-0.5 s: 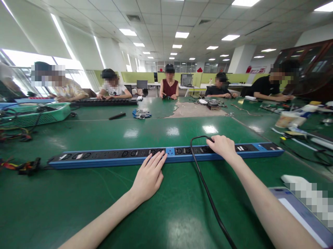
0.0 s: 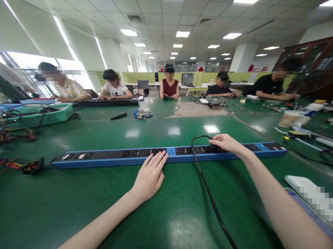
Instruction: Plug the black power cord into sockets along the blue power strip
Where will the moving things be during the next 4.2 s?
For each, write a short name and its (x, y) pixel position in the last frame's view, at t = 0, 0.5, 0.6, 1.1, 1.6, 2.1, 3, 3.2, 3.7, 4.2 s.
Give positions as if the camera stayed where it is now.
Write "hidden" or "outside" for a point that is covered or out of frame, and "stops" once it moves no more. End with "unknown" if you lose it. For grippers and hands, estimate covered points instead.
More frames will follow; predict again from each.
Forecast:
black power cord: (204, 181) (205, 182) (205, 182) (204, 180) (213, 181) (223, 182) (273, 183) (273, 179) (264, 172) (260, 169)

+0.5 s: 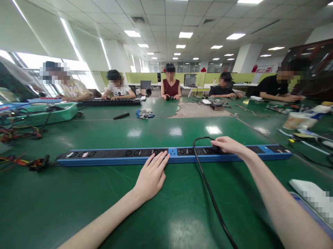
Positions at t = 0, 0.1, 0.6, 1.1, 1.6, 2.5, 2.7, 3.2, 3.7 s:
black power cord: (206, 183) (206, 183) (206, 181) (215, 183) (224, 184) (277, 186) (277, 181) (268, 174) (263, 171)

